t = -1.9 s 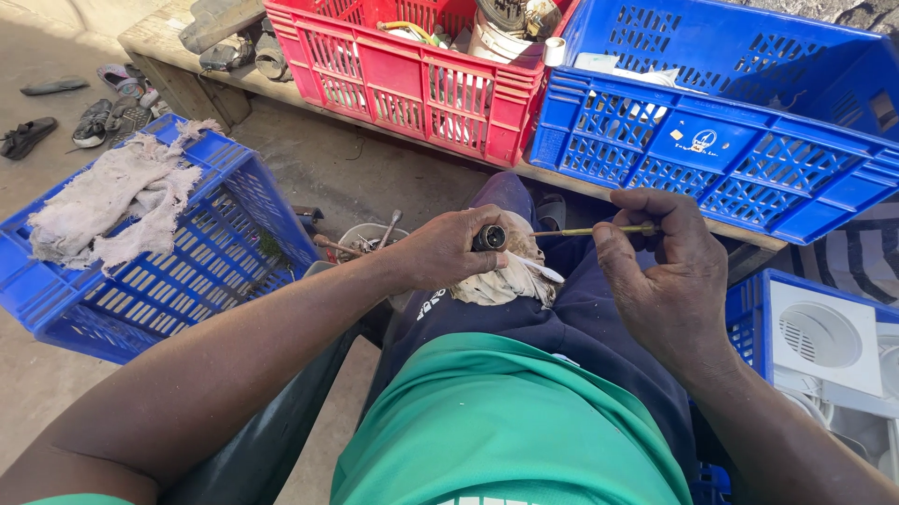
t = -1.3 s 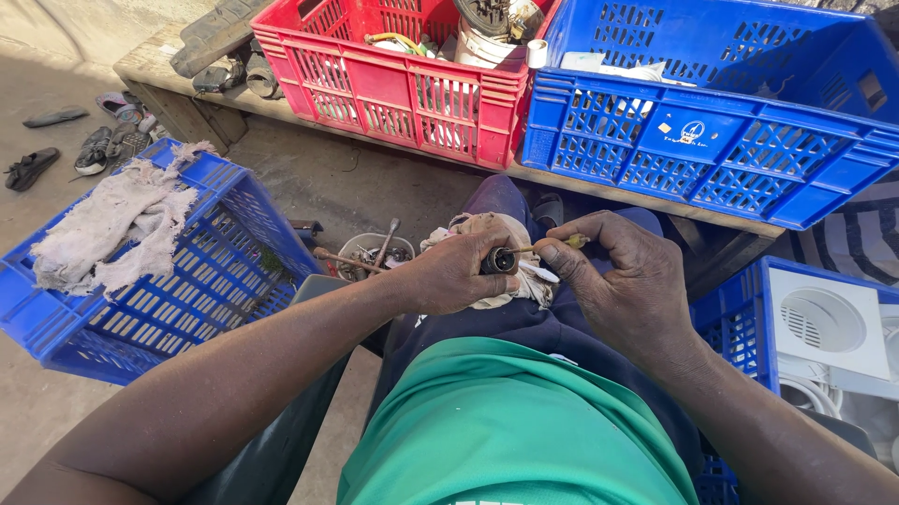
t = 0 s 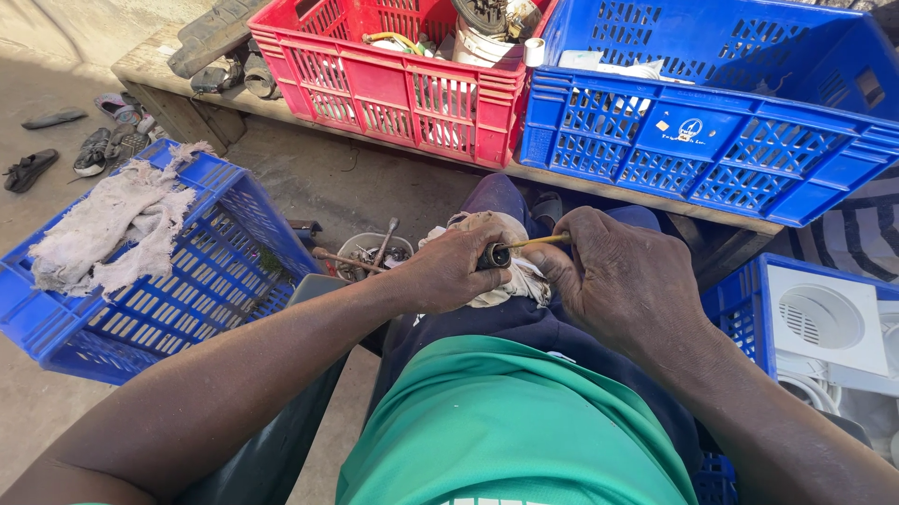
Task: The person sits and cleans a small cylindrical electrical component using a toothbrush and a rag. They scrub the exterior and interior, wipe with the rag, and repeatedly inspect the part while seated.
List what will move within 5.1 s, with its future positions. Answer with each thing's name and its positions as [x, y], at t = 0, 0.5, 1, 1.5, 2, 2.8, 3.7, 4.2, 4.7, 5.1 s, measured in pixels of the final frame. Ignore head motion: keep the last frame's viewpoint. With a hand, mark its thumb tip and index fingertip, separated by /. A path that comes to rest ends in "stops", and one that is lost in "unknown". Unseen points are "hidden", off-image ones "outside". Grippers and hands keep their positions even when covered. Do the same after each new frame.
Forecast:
black cylindrical electrical component: [496, 255] [498, 255] [494, 254] [495, 253] [494, 250] [488, 249] [480, 260] [473, 236] [498, 245] [507, 266]
thin yellowish screwdriver: [541, 240] [542, 244] [540, 245] [528, 247] [538, 247] [536, 245] [554, 240] [552, 232] [553, 226] [551, 253]
left hand: [510, 267]/[511, 253] [513, 266]/[512, 252] [508, 263]/[509, 250] [511, 262]/[512, 253] [510, 260]/[511, 249] [501, 259]/[505, 248] [465, 276]/[480, 256] [464, 257]/[491, 234] [495, 267]/[524, 248] [504, 277]/[527, 266]
right hand: [533, 241]/[559, 235] [538, 242]/[556, 239] [535, 240]/[552, 239] [538, 239]/[539, 229] [534, 246]/[527, 214] [548, 244]/[532, 229] [569, 233]/[557, 213] [577, 228]/[562, 216] [578, 236]/[553, 215] [534, 255]/[533, 261]

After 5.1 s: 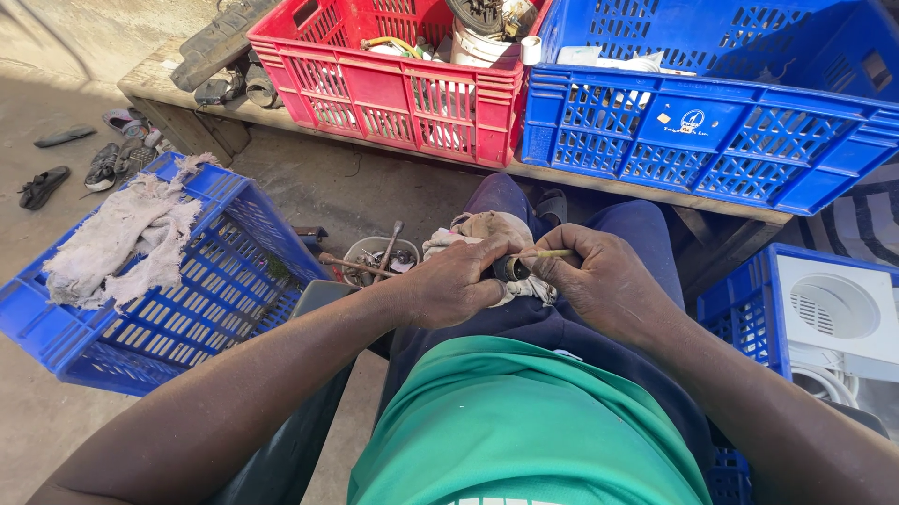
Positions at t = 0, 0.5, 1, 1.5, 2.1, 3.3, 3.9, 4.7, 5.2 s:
black cylindrical electrical component: [506, 268] [500, 256] [498, 256] [493, 252] [476, 232] [460, 231] [469, 244] [462, 259] [458, 250]
thin yellowish screwdriver: [548, 254] [557, 253] [584, 225] [589, 235] [524, 286] [531, 274] [555, 261] [514, 258] [520, 228]
small round metal insert: [520, 268] [529, 261] [550, 242] [549, 253] [499, 295] hidden hidden [492, 271] [489, 269]
left hand: [502, 280]/[526, 267] [513, 267]/[532, 247] [512, 261]/[537, 242] [505, 261]/[531, 239] [482, 246]/[496, 221] [459, 248]/[475, 229] [470, 265]/[485, 245] [456, 280]/[475, 265] [453, 267]/[482, 250]
right hand: [531, 256]/[531, 262] [544, 255]/[543, 260] [545, 248]/[548, 265] [543, 257]/[537, 269] [501, 294]/[508, 300] [528, 287]/[531, 308] [540, 295]/[549, 293] [493, 276]/[489, 256] [526, 224]/[521, 231]

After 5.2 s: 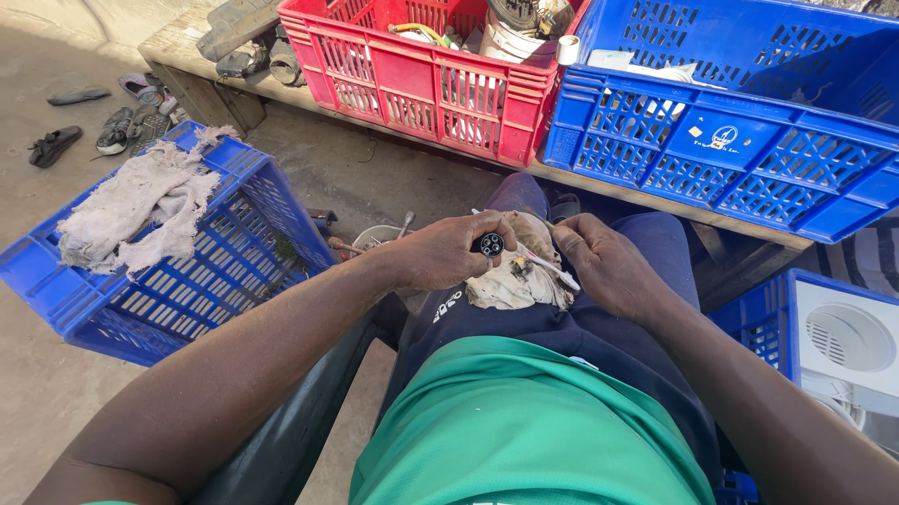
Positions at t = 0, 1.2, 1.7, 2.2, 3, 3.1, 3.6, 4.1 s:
black cylindrical electrical component: [489, 244] [508, 251] [510, 248] [514, 247] [518, 270] [518, 275] [521, 284] [515, 272]
thin yellowish screwdriver: [552, 227] [543, 254] [579, 257] [558, 249] [544, 277] [540, 284] [539, 294] [534, 281]
left hand: [482, 260]/[513, 246] [528, 259]/[543, 248] [540, 256]/[547, 247] [536, 258]/[547, 246] [553, 293]/[539, 281] [552, 298]/[540, 285] [547, 303]/[535, 290] [544, 291]/[537, 280]
right hand: [560, 223]/[551, 230] [565, 261]/[562, 258] [576, 252]/[559, 245] [584, 242]/[563, 242] [551, 270]/[551, 300] [548, 272]/[557, 308] [538, 276]/[559, 314] [541, 268]/[554, 303]

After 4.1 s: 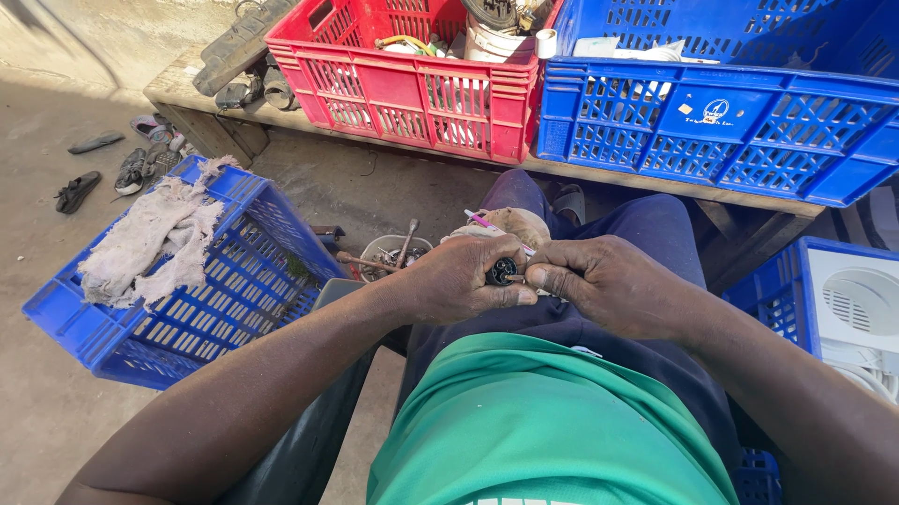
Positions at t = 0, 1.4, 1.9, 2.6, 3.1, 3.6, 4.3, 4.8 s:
black cylindrical electrical component: [503, 271] [509, 275] [511, 259] [510, 258] [512, 273] [505, 309] [502, 280] [513, 297]
thin yellowish screwdriver: [521, 278] [522, 270] [524, 252] [522, 251] [529, 267] [531, 294] [531, 272] [538, 292]
left hand: [533, 287]/[526, 277] [538, 290]/[529, 276] [556, 275]/[547, 260] [544, 265]/[541, 252] [547, 281]/[541, 261] [531, 346]/[531, 332] [535, 316]/[515, 304] [541, 332]/[544, 314]
right hand: [526, 264]/[543, 298] [523, 262]/[534, 302] [535, 250]/[541, 285] [540, 254]/[543, 276] [538, 251]/[546, 273] [525, 286]/[548, 295] [551, 275]/[548, 281] [547, 293]/[554, 299]

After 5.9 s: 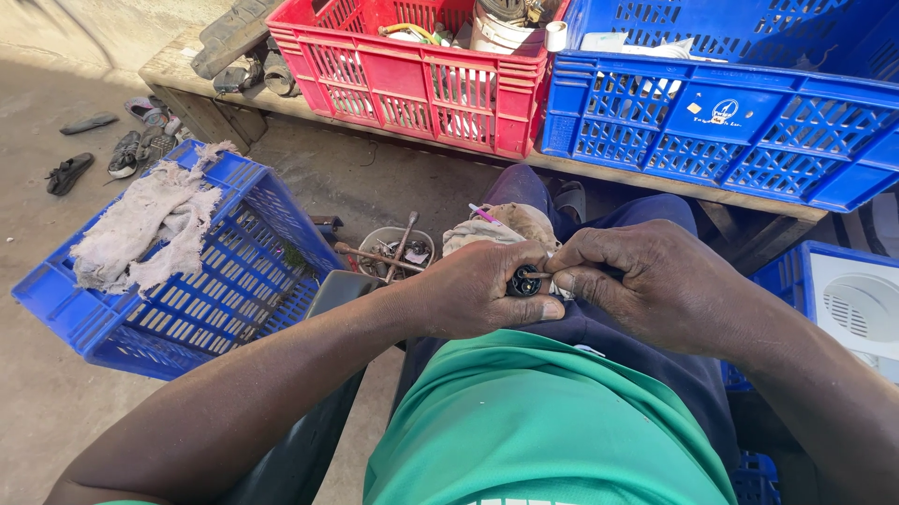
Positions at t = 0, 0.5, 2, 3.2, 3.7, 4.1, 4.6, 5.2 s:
black cylindrical electrical component: [524, 281] [523, 271] [536, 241] [509, 223] [516, 215] [517, 219] [511, 231] [517, 236]
thin yellowish screwdriver: [545, 275] [543, 266] [563, 207] [556, 222] [544, 237] [554, 233] [541, 242] [540, 245]
left hand: [558, 310]/[555, 284] [558, 303]/[555, 282] [526, 213]/[559, 243] [493, 186]/[534, 245] [500, 190]/[531, 215] [504, 193]/[525, 212] [508, 197]/[536, 224] [507, 197]/[534, 219]
right hand: [560, 280]/[556, 282] [563, 277]/[557, 272] [559, 219]/[544, 229] [577, 230]/[549, 227] [561, 236]/[535, 244] [573, 227]/[545, 239] [565, 245]/[537, 266] [559, 260]/[536, 282]

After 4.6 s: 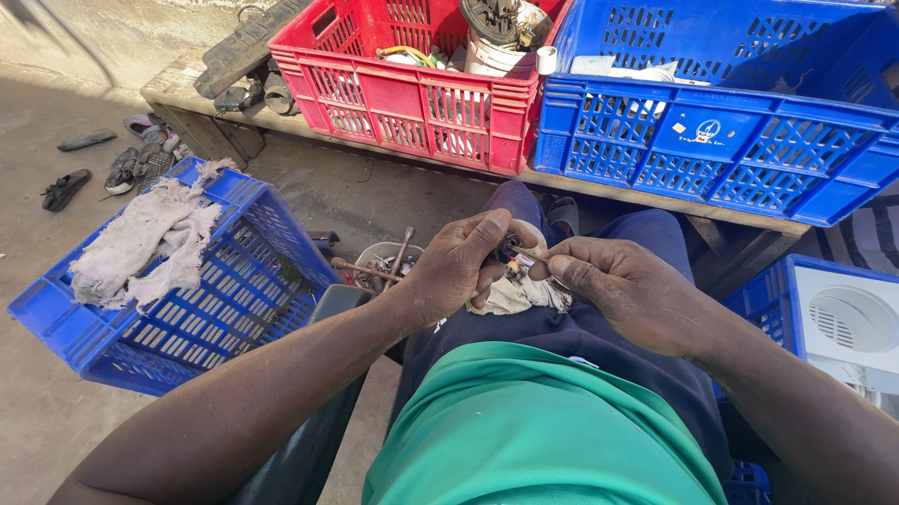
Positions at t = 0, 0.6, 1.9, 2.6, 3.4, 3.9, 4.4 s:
black cylindrical electrical component: [506, 247] [511, 251] [501, 244] [498, 236] [482, 241] [476, 233] [478, 232]
thin yellowish screwdriver: [535, 257] [534, 260] [523, 250] [534, 260] [559, 258] stops
left hand: [503, 214]/[530, 240] [502, 215]/[528, 235] [500, 196]/[523, 237] [492, 205]/[528, 226] [481, 219]/[503, 239] [464, 190]/[502, 236] [464, 189]/[505, 235]
right hand: [557, 260]/[531, 280] [552, 275]/[530, 295] [547, 252]/[530, 267] [565, 255]/[534, 268] [564, 266]/[550, 263] stops

